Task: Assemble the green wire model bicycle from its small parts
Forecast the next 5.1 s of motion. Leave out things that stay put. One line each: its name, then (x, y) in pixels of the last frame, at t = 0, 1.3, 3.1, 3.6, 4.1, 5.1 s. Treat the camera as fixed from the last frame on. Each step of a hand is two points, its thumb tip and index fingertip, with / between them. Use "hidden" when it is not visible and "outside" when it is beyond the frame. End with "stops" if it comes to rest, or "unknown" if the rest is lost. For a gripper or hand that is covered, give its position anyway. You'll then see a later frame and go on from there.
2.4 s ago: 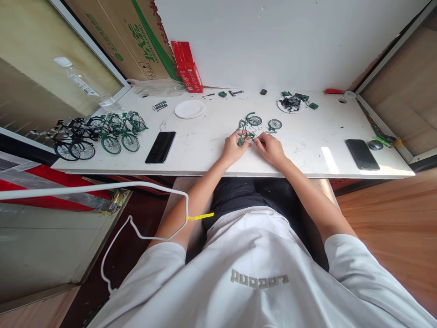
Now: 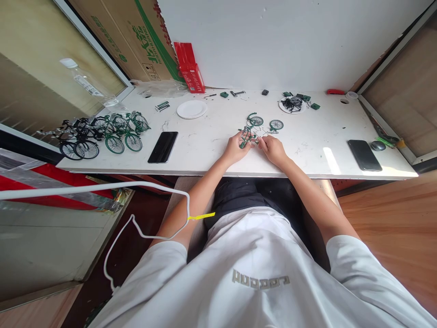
small screwdriver: (258, 139) (258, 139) (388, 121) hidden hidden (271, 132)
black smartphone with rounded corners: (364, 155) (364, 155) (364, 155) (365, 155) (357, 145) (355, 137)
left hand: (253, 144)/(252, 136) (253, 142)/(251, 135) (258, 147)/(255, 145) stops
right hand: (257, 137)/(259, 149) (258, 138)/(259, 142) (369, 119)/(375, 132) (352, 142)/(366, 151) (344, 141)/(372, 138) (267, 139)/(281, 135)

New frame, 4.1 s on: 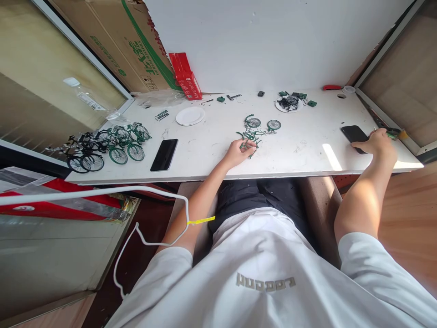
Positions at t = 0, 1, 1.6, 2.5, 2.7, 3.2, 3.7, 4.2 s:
small screwdriver: hidden (268, 132) (265, 139) stops
black smartphone with rounded corners: (356, 138) (350, 131) stops
left hand: (258, 149)/(254, 147) (257, 143)/(252, 145) (254, 138)/(250, 140) (183, 151)/(181, 143) (179, 153)/(179, 143) (179, 149)/(177, 139) (182, 144)/(176, 138) (238, 146)/(239, 142)
right hand: (344, 135)/(372, 130) (264, 140)/(279, 135) (257, 145)/(274, 138) (256, 146)/(271, 140) stops

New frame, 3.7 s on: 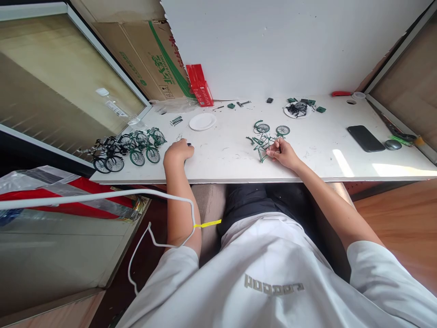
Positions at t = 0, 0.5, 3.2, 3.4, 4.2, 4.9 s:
left hand: (195, 149)/(189, 143) (248, 151)/(249, 147) unknown
right hand: (265, 153)/(279, 147) (265, 152)/(279, 147) (268, 146)/(282, 145) stops

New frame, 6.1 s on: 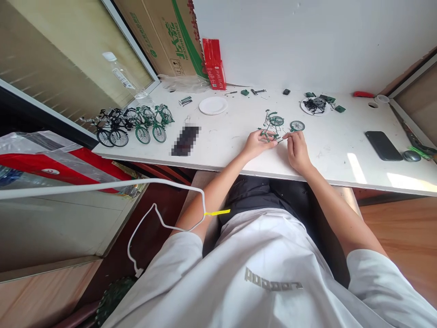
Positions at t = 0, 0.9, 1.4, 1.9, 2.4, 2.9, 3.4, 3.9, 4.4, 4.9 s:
right hand: (291, 138)/(283, 139) (280, 142)/(278, 141) (280, 143)/(276, 142) (280, 143)/(276, 142) (281, 143)/(277, 141) (281, 143)/(278, 141) (281, 143)/(277, 141) (279, 143)/(276, 142) (278, 143)/(276, 141) (278, 141)/(279, 150)

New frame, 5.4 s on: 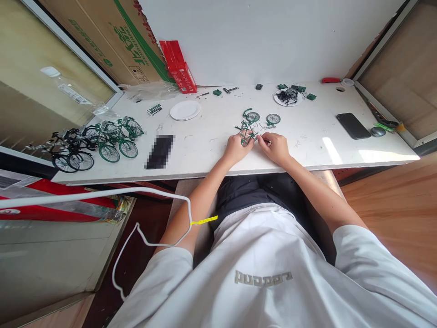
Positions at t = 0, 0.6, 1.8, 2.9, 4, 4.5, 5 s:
left hand: (253, 141)/(253, 134) (255, 140)/(253, 133) (252, 140)/(253, 134) (254, 140)/(253, 133) (245, 141)/(244, 129) (246, 141)/(243, 124) (251, 146)/(250, 125)
right hand: (257, 136)/(261, 145) (257, 136)/(260, 144) (256, 138)/(259, 139) (257, 137)/(261, 142) (258, 137)/(260, 133) (259, 135)/(260, 139) (260, 137)/(261, 141)

